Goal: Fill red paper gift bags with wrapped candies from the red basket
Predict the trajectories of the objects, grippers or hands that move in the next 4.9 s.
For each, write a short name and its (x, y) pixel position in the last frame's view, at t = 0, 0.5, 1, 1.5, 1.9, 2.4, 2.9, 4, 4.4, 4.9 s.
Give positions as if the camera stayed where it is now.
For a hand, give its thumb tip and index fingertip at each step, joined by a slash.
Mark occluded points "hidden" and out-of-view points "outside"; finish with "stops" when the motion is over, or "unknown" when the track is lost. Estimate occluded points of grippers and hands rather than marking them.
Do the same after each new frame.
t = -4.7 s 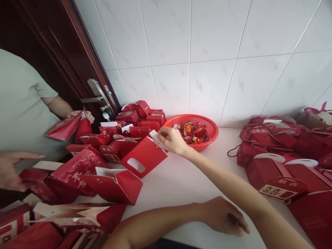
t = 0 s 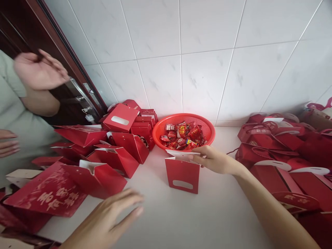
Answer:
left hand: (138, 207)/(141, 203) (180, 161)/(184, 158) (172, 155)/(175, 157) (181, 152)/(188, 142) (178, 150)/(183, 138) (178, 152)/(181, 142) (178, 152)/(186, 143) unknown
right hand: (188, 156)/(185, 163) (194, 162)/(184, 155) (194, 139)/(190, 134) (196, 124)/(195, 124) (192, 130)/(191, 130) (193, 146)/(190, 140) (201, 133)/(196, 129) (199, 133)/(196, 128) (194, 131)/(193, 129) (186, 151)/(189, 147)

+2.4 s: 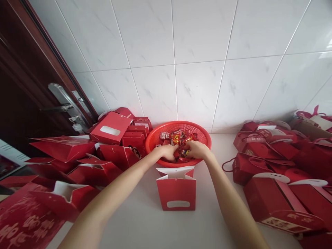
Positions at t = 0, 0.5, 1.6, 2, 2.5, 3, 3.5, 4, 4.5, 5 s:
handful of red wrapped candies: hidden hidden hidden hidden hidden (189, 148) (193, 140) (194, 140) (196, 135) (189, 141)
red and yellow candy packet: hidden hidden hidden hidden hidden hidden (179, 154) (179, 154) (175, 137) (175, 137)
right hand: (190, 157)/(186, 150) (197, 143)/(192, 138) (195, 142)/(192, 138) (190, 141)/(189, 138) (181, 163)/(185, 159) (184, 141)/(188, 144) (190, 131)/(193, 135) (191, 130)/(194, 134) (198, 127)/(198, 129) (184, 139)/(185, 138)

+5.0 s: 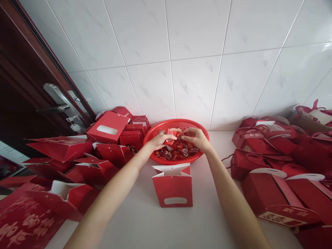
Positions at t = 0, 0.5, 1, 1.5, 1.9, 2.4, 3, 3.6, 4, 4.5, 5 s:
handful of red wrapped candies: (186, 138) (186, 140) (191, 137) (180, 139) (184, 133) (184, 131) (190, 133) (191, 138) (191, 138) (190, 138) (184, 140)
red and yellow candy packet: (172, 135) (170, 138) (168, 135) (175, 133) (179, 129) (180, 126) (188, 124) hidden hidden hidden hidden
orange-red wrapped candy: hidden hidden hidden hidden hidden hidden hidden hidden (175, 154) (175, 142) (176, 139)
left hand: (178, 139)/(182, 131) (176, 130)/(182, 132) (168, 123)/(178, 130) (177, 134)/(178, 127) (179, 140)/(180, 132) (177, 136)/(180, 130) (174, 162)/(180, 155) (176, 162)/(179, 161) (175, 160)/(176, 162) (178, 142)/(179, 145) (174, 141)/(178, 142)
right hand: (180, 137)/(182, 136) (181, 137)/(185, 137) (190, 126)/(194, 128) (175, 140)/(181, 142) (183, 132)/(182, 133) (186, 128)/(186, 131) (189, 127)/(191, 128) (188, 131)/(190, 127) (187, 131)/(189, 128) (187, 131)/(188, 130) (180, 135)/(181, 137)

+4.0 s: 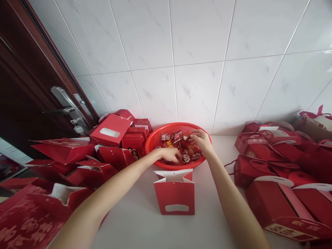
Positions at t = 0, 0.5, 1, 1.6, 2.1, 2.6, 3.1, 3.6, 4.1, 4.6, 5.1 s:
orange-red wrapped candy: (177, 158) (178, 146) (179, 143) (178, 145) (183, 144) (185, 144) (186, 144) (187, 144) (186, 145) hidden hidden
left hand: (177, 165)/(178, 167) (180, 146)/(181, 149) (177, 145)/(180, 146) (182, 141)/(183, 142) (181, 146)/(187, 142) (176, 142)/(179, 140) (168, 142)/(170, 135) (169, 166)/(171, 163) (178, 164)/(171, 162) (181, 146)/(180, 148) (182, 140)/(178, 143)
right hand: (190, 135)/(191, 132) (189, 135)/(190, 134) (183, 140)/(184, 141) (187, 136)/(192, 136) stops

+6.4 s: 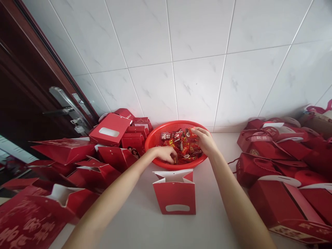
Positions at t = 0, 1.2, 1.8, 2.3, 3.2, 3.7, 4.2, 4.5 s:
handful of red wrapped candies: (193, 140) (196, 137) (195, 137) (194, 137) (198, 134) stops
left hand: (171, 163)/(175, 165) (186, 148)/(192, 145) (175, 135)/(178, 134) (173, 134)/(173, 132) (195, 155)/(196, 158) (178, 148)/(178, 148) (185, 156)/(188, 154) (186, 163)/(186, 156)
right hand: (190, 129)/(192, 131) (195, 126)/(195, 128) (193, 127)/(193, 129) (193, 127)/(194, 129) (197, 126)/(199, 128) stops

